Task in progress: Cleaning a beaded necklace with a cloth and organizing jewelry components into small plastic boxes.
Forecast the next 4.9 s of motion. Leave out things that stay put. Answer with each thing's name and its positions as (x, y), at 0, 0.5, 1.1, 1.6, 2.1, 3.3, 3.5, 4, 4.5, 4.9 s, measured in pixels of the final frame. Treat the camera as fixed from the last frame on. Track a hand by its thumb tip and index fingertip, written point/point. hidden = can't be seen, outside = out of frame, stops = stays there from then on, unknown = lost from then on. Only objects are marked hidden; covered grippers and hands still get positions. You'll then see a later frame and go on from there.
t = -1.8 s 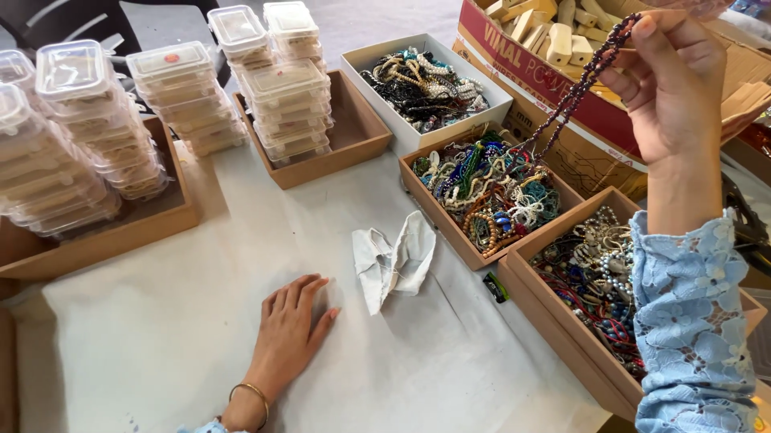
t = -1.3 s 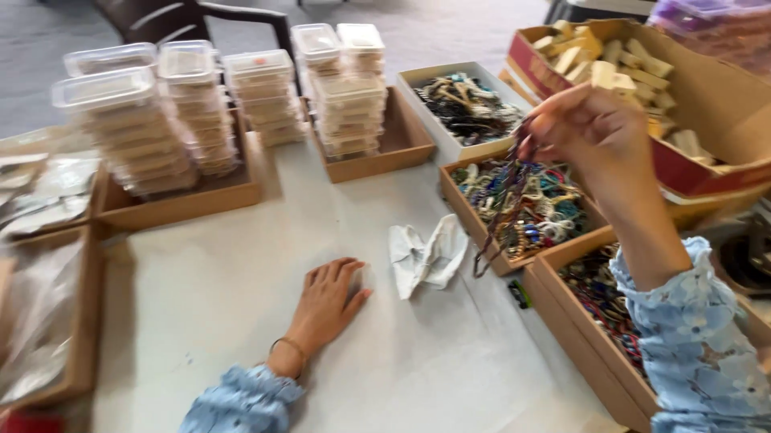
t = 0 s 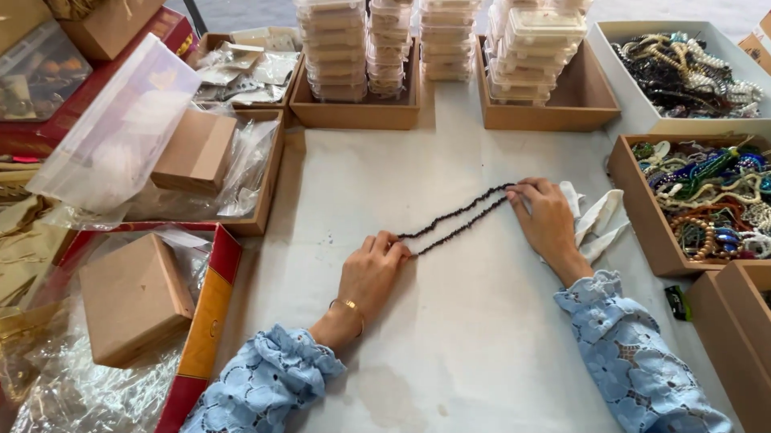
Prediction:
white cleaning cloth: (594, 221) (594, 221) (594, 221) (594, 221) (594, 221) (594, 221) (594, 221) (594, 221) (523, 207) (522, 207)
left hand: (403, 258)/(402, 255) (411, 262)/(413, 255) (420, 270)/(402, 262) (400, 252)/(403, 235) (402, 253)/(406, 238) (401, 260)/(416, 248) (403, 259)/(416, 248) (417, 246)/(422, 233) (423, 248)/(415, 247) (418, 246)/(413, 248)
right hand: (508, 197)/(508, 189) (500, 205)/(495, 192) (519, 198)/(519, 186) (512, 201)/(506, 189) (517, 200)/(504, 186) (485, 223)/(472, 215) (486, 220)/(474, 212) (521, 201)/(519, 188) (525, 205)/(520, 189) (526, 219)/(506, 197)

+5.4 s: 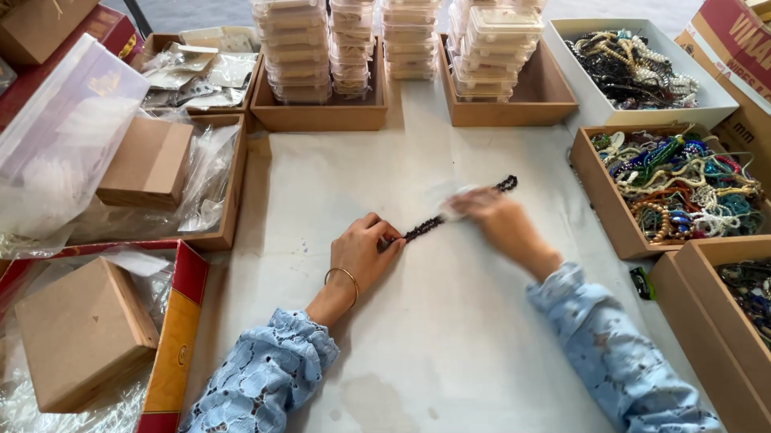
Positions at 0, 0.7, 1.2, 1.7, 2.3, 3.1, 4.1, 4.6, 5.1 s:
dark beaded necklace: (443, 218) (450, 218) (456, 212) (454, 216) (458, 215) (456, 214) (465, 213) (457, 217) (464, 214)
white cleaning cloth: (458, 206) (506, 202) (456, 208) (526, 207) (535, 192) (527, 197) (418, 225) (492, 186) (518, 190)
right hand: (476, 214)/(453, 206) (507, 202)/(486, 188) (464, 226)/(442, 211) (519, 194)/(513, 180) (527, 190)/(530, 176) (526, 195)/(521, 174) (437, 241)/(419, 231) (498, 199)/(480, 193) (524, 197)/(507, 190)

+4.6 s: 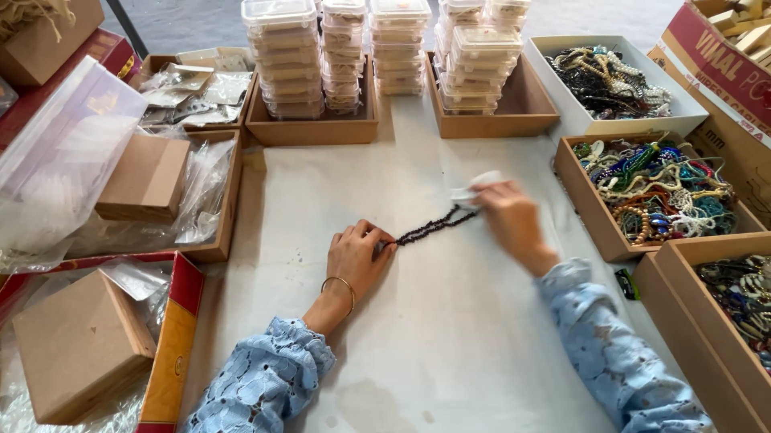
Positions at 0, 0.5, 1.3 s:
white cleaning cloth: (477, 191) (503, 195) (485, 193)
right hand: (485, 205)/(467, 199) (510, 202)/(494, 196) (501, 206)/(485, 196)

